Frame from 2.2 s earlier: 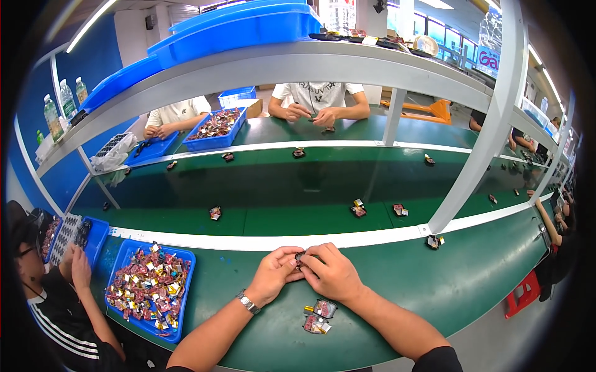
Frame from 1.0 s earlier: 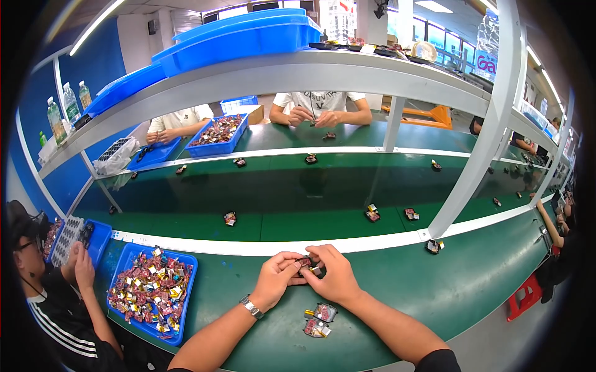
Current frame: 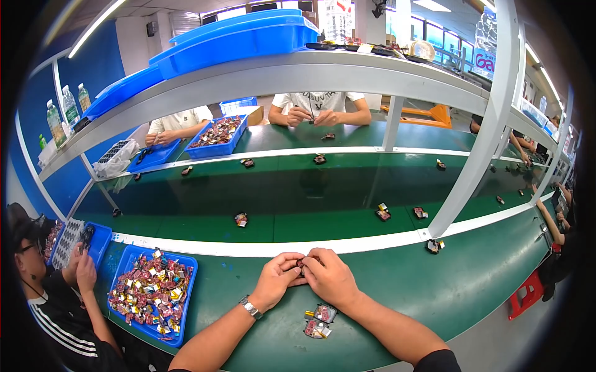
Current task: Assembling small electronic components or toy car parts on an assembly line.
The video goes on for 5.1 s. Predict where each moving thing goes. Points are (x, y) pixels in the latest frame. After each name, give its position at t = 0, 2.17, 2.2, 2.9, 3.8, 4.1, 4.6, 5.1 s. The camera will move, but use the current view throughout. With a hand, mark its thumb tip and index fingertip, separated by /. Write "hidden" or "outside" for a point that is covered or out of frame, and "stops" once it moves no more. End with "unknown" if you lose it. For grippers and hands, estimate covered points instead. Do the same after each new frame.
black plastic shell with red circuit board: (302, 266) (357, 227) stops
black plastic shell with red circuit board: (383, 213) (365, 215) (351, 224) (296, 271) (299, 273) (300, 272) (306, 275) (311, 273)
right hand: (308, 269)/(306, 262) (371, 225)/(382, 205) (358, 235)/(366, 211) (306, 273)/(309, 261) (312, 275)/(312, 271) (312, 275)/(310, 270) (311, 276)/(310, 273) (305, 276)/(304, 271)

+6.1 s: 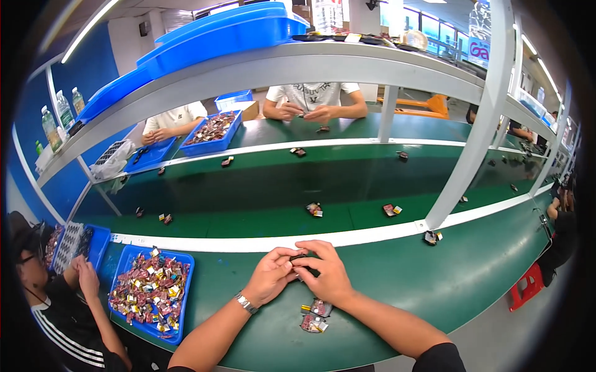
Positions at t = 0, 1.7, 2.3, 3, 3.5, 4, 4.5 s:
right hand: (299, 270)/(296, 262) (307, 267)/(300, 261) (304, 266)/(299, 259) (303, 264)/(300, 257) (302, 263)/(298, 258) (301, 259)/(301, 250) (300, 256)/(302, 249)

